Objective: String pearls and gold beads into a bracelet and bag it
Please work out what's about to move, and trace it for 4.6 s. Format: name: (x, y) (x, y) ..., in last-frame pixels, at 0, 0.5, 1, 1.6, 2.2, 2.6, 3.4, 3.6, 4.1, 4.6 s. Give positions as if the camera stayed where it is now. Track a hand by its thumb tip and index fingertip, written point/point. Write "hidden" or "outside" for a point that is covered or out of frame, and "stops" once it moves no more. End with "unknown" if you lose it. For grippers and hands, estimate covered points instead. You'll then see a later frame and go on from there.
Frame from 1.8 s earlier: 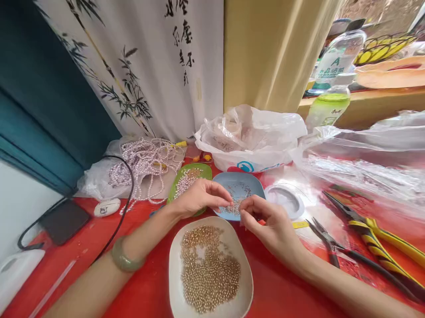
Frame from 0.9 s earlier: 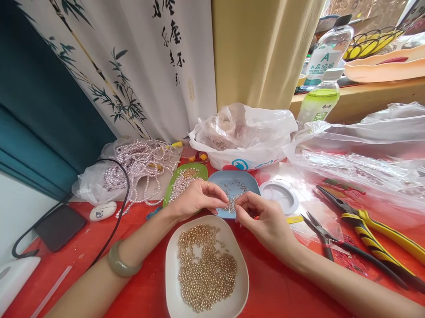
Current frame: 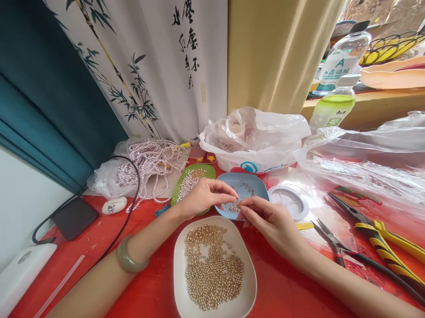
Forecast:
left hand: (237, 199)/(239, 198) (202, 194)/(207, 195) (207, 190)/(210, 191) (236, 199)/(235, 195) (238, 200)/(236, 197) (236, 200)/(237, 189) (218, 236)/(222, 241) (222, 235)/(223, 243) (224, 242)/(221, 247) (230, 202)/(229, 198)
right hand: (241, 208)/(238, 213) (243, 202)/(243, 210) (247, 201)/(244, 208) (243, 209)/(246, 222) (247, 212)/(247, 221) (241, 206)/(241, 217) (244, 202)/(242, 206) (244, 202)/(243, 206) (244, 203)/(244, 207) (242, 208)/(241, 213)

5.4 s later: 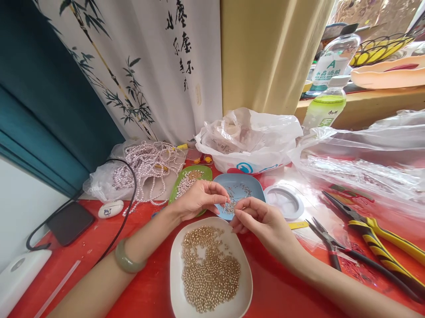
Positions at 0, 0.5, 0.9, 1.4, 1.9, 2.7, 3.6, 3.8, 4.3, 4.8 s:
left hand: (230, 201)/(227, 199) (231, 206)/(228, 201) (201, 188)/(203, 187) (208, 188)/(209, 188) (231, 197)/(231, 195) (231, 197)/(231, 194) (234, 205)/(233, 201) (225, 202)/(225, 202) (218, 231)/(219, 245) (218, 238)/(222, 244)

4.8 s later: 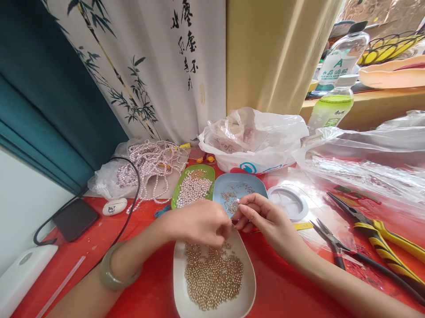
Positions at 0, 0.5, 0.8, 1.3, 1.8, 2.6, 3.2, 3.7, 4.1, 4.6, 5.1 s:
clear cord strung with beads: (237, 201) (237, 204) (236, 204) (236, 205) (235, 205) (280, 277) (275, 273) stops
left hand: (221, 237)/(225, 244) (231, 197)/(228, 195) (234, 202)/(232, 199) (232, 201)/(232, 198) (234, 205)/(234, 199) (235, 200)/(232, 200) (219, 227)/(228, 240) (200, 196)/(206, 199) (198, 195)/(204, 198) (190, 189)/(195, 191) (208, 187)/(208, 186)
right hand: (239, 205)/(240, 208) (239, 206)/(240, 212) (238, 208)/(239, 214) (238, 208)/(239, 214) (238, 207)/(238, 214) (237, 209)/(238, 218) (239, 206)/(241, 215) stops

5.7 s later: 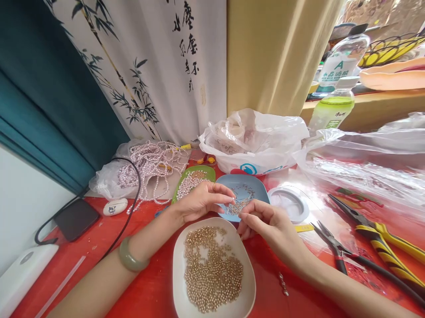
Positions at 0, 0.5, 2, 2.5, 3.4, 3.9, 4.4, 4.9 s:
clear cord strung with beads: (284, 284) (285, 284) (290, 289) (291, 290) (292, 292) (277, 280) (272, 273) (266, 268)
left hand: (233, 202)/(233, 199) (233, 203)/(234, 200) (235, 208)/(235, 205) (235, 209)/(235, 206) (235, 211)/(235, 208) (231, 213)/(233, 206) (216, 228)/(218, 240) (201, 188)/(207, 191)
right hand: (243, 216)/(245, 224) (243, 217)/(245, 224) (245, 222)/(246, 228) (246, 223)/(246, 229) (248, 225)/(247, 231) (236, 212)/(237, 222) (237, 214)/(233, 213) (243, 207)/(237, 201)

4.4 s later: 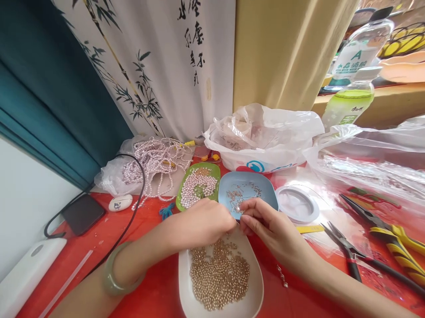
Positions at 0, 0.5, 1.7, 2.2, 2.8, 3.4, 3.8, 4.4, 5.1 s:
clear cord strung with beads: (282, 276) (276, 270) (278, 275) (279, 274) (280, 278) (299, 312) (300, 312) (301, 313) (286, 298)
left hand: (222, 227)/(224, 239) (207, 186)/(213, 189) (203, 193)/(208, 196) (224, 236)/(230, 243) (227, 231)/(231, 233) (234, 216)/(234, 211) (235, 218)/(235, 213) (235, 217)/(236, 214) (199, 188)/(202, 188)
right hand: (244, 214)/(240, 213) (251, 206)/(244, 200) (253, 207)/(250, 205) (253, 208)/(249, 206) (250, 213)/(247, 210) (240, 229)/(243, 241) (240, 231)/(243, 240) (240, 231)/(245, 241) (240, 217)/(240, 229)

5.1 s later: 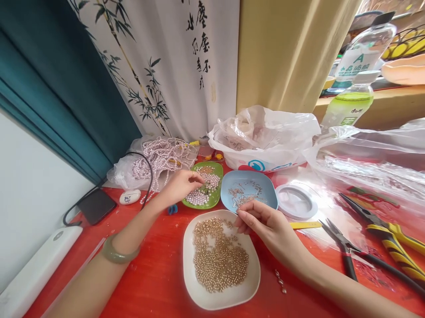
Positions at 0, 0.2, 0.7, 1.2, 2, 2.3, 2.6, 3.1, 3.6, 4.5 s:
clear cord strung with beads: (280, 281) (281, 281) (280, 280) (286, 285) (291, 292) (291, 295) (287, 291) (278, 282) (278, 281) (287, 292)
left hand: (203, 185)/(206, 185) (202, 188)/(207, 188) (202, 190)/(205, 192) (231, 200)/(232, 198) (235, 207)/(234, 203) (236, 208)/(235, 204) (238, 212)/(240, 199) (225, 215)/(229, 215) (230, 227)/(235, 236) (234, 208)/(233, 209)
right hand: (240, 210)/(240, 221) (239, 210)/(239, 219) (239, 211)/(239, 219) (238, 213)/(241, 224) (240, 218)/(243, 228) (240, 219)/(244, 229) (237, 214)/(241, 225) (240, 210)/(236, 205) (241, 208)/(239, 209) (239, 215)/(240, 222)

